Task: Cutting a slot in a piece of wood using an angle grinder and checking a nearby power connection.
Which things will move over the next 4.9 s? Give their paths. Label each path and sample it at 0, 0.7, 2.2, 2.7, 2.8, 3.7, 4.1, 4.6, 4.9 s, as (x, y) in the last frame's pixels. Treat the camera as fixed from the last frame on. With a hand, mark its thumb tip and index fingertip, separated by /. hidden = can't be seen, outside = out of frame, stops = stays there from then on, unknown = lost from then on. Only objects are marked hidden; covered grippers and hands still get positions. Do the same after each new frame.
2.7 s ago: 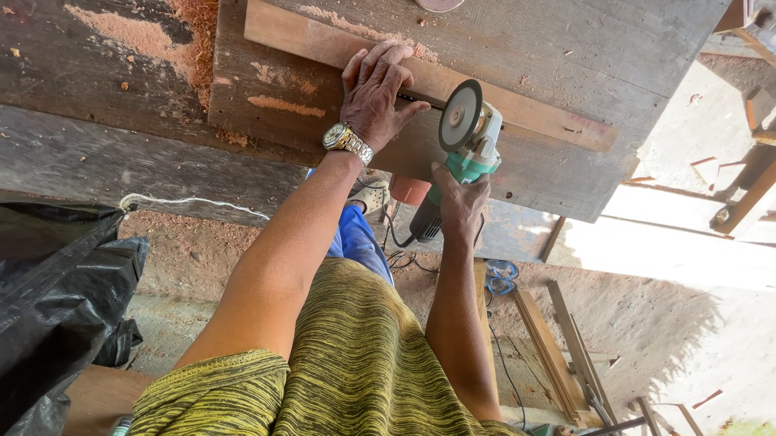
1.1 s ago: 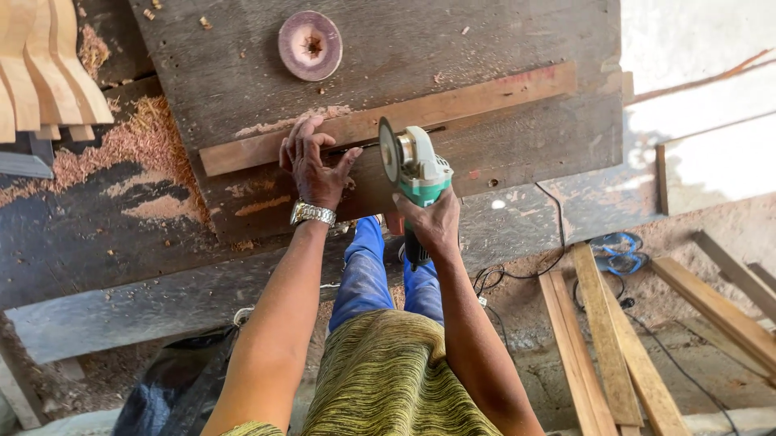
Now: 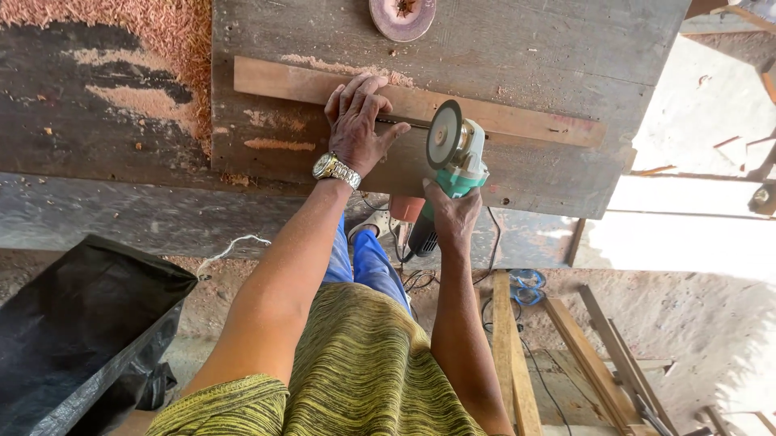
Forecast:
green and black angle grinder: (456, 173) (454, 172) (453, 172) (451, 171) (452, 171) (452, 171) (451, 169) (472, 182) (485, 192)
right hand: (429, 182)/(446, 171) (426, 182)/(442, 175) (426, 183)/(443, 171) (426, 183)/(439, 176) (425, 183)/(438, 176) (425, 182)/(441, 171) (424, 181)/(441, 169) (445, 188)/(450, 185) (457, 195)/(464, 193)

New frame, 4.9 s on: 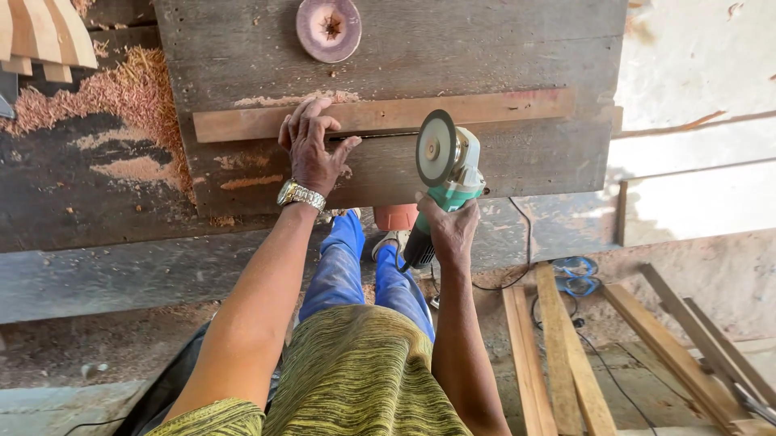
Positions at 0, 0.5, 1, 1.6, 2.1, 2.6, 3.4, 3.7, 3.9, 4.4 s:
green and black angle grinder: (450, 187) (463, 194) (460, 195) (430, 190) (423, 172) stops
right hand: (421, 197)/(431, 192) (437, 201)/(448, 192) (433, 203)/(443, 195) (404, 201)/(418, 190) (398, 189)/(412, 177) stops

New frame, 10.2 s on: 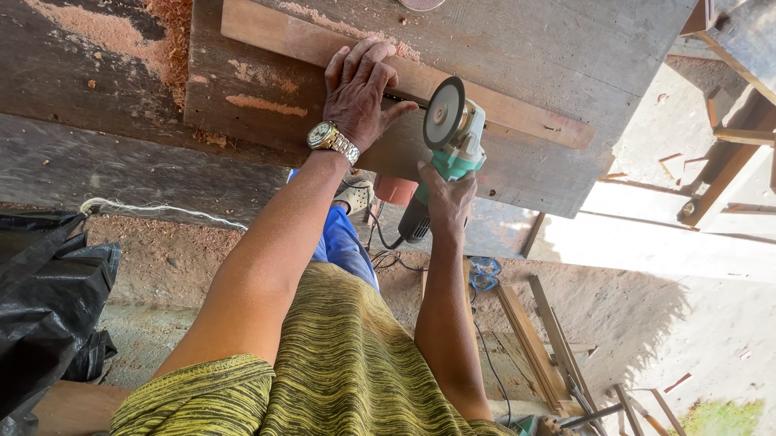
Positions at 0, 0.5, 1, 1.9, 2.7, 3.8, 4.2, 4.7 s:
right hand: (425, 164)/(442, 155) (423, 164)/(440, 156) (423, 163)/(441, 155) (438, 160)/(461, 146) (438, 161)/(459, 149) (427, 164)/(445, 153) (423, 163)/(440, 153) (420, 160)/(435, 153)

